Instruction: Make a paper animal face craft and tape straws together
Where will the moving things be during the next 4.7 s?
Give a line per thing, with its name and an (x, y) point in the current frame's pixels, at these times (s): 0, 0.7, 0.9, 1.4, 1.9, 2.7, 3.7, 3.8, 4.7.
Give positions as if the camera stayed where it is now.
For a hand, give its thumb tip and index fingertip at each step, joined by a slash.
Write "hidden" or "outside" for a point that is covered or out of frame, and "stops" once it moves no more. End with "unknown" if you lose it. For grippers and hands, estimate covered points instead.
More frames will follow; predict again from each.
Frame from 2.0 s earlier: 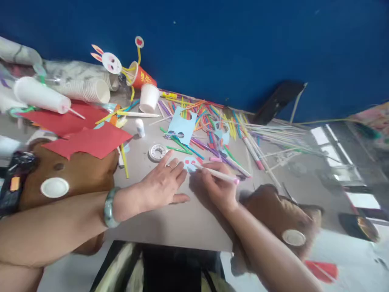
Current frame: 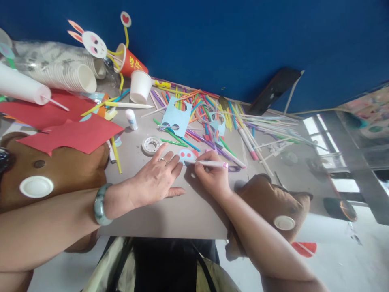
white marker with pink end: (210, 164) (213, 164) (212, 164) (217, 164) (211, 165) (211, 165) (211, 166) (211, 166) (227, 166)
right hand: (197, 163)/(199, 164) (200, 163)/(202, 165) (199, 162)/(201, 164) (205, 161)/(206, 164) (199, 163)/(200, 166) (198, 163)/(200, 166) (199, 163)/(201, 166) (198, 163)/(200, 166) (212, 159)/(214, 162)

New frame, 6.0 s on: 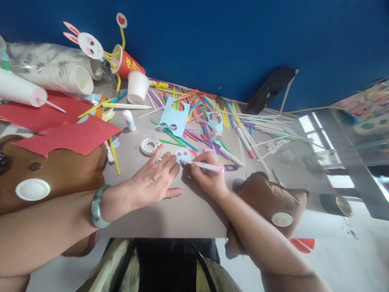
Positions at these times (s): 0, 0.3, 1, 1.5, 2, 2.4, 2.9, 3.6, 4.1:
white marker with pink end: (206, 166) (205, 166) (204, 167) (215, 163) (211, 162) (213, 163) (224, 165) (217, 161) (206, 161)
right hand: (194, 163)/(196, 166) (192, 163)/(195, 166) (193, 164)/(195, 167) (204, 159)/(206, 164) (200, 160)/(204, 163) (202, 160)/(204, 163) (213, 158)/(216, 161) (205, 156)/(206, 158) (194, 158)/(197, 161)

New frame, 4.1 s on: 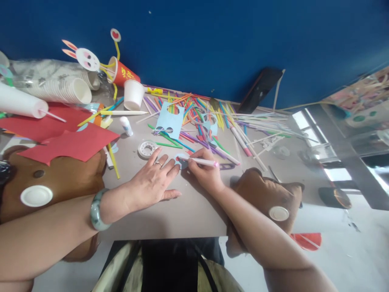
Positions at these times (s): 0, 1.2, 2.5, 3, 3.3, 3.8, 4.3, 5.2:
white marker with pink end: (202, 161) (201, 162) (207, 161) (208, 161) (208, 161) (218, 161) (223, 157) (209, 164)
left hand: (180, 191)/(179, 166) (180, 191)/(179, 166) (180, 190)/(179, 167) (179, 190)/(178, 168) (180, 189)/(175, 172) (178, 185)/(169, 176) stops
right hand: (190, 159)/(193, 161) (191, 160)/(193, 163) (196, 160)/(198, 162) (196, 158)/(199, 161) (197, 158)/(200, 161) (208, 155)/(209, 158) (211, 152)/(212, 156) (198, 162)/(200, 165)

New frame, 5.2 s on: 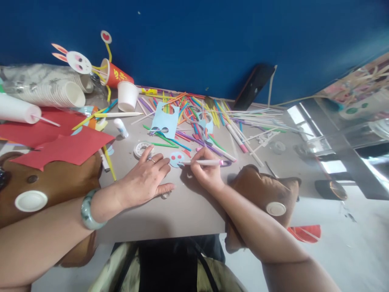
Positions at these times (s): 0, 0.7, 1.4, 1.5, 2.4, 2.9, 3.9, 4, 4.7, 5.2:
white marker with pink end: (205, 162) (202, 162) (201, 162) (201, 162) (205, 162) (201, 162) (219, 158) (219, 158) (203, 162) (202, 162)
right hand: (193, 161)/(195, 163) (191, 162)/(193, 163) (190, 162)/(192, 164) (190, 162)/(192, 164) (194, 160)/(195, 163) (191, 162)/(193, 163) (206, 154)/(208, 158) (205, 154)/(208, 158) (192, 162)/(194, 163) (191, 162)/(193, 164)

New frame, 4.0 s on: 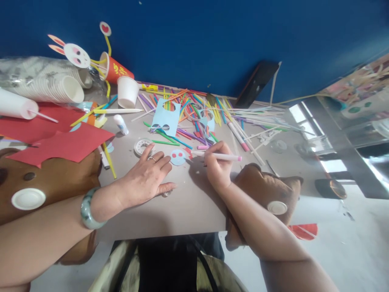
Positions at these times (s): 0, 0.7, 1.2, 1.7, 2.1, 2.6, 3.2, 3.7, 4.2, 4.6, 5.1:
white marker with pink end: (221, 156) (205, 160) (203, 160) (203, 160) (208, 160) (219, 153) (207, 141) (207, 141) (206, 148) (205, 153) hidden
left hand: (175, 182)/(167, 173) (175, 183)/(169, 172) (175, 183)/(168, 172) (175, 183)/(169, 172) (175, 183)/(169, 172) (174, 182)/(168, 173) (177, 182)/(164, 176) (177, 182)/(162, 178) (173, 177)/(162, 178) (174, 176)/(162, 178) (173, 169)/(163, 171)
right hand: (207, 152)/(210, 156) (194, 160)/(196, 162) (193, 160)/(195, 162) (193, 161)/(195, 162) (196, 158)/(198, 161) (207, 145)/(209, 148) (207, 149)/(199, 134) (208, 152)/(205, 135) (208, 152)/(204, 137) (210, 153)/(207, 135) (194, 152)/(188, 146)

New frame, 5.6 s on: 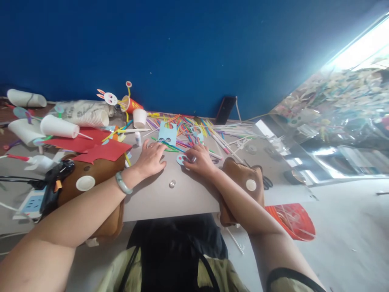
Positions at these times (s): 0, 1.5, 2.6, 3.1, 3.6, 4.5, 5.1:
light blue paper face with pink eyes: (182, 160) (167, 163) (168, 163) stops
left hand: (163, 159)/(167, 150) (158, 161)/(167, 152) (157, 159)/(170, 151) (157, 161)/(169, 154) (163, 162)/(164, 168) (164, 163)/(170, 166) (164, 163)/(169, 166)
right hand: (185, 160)/(185, 155) (174, 176)/(168, 163) (174, 180)/(175, 172) (175, 174)/(176, 169) (172, 178)/(170, 165) (174, 176)/(173, 168) (173, 176)/(174, 169)

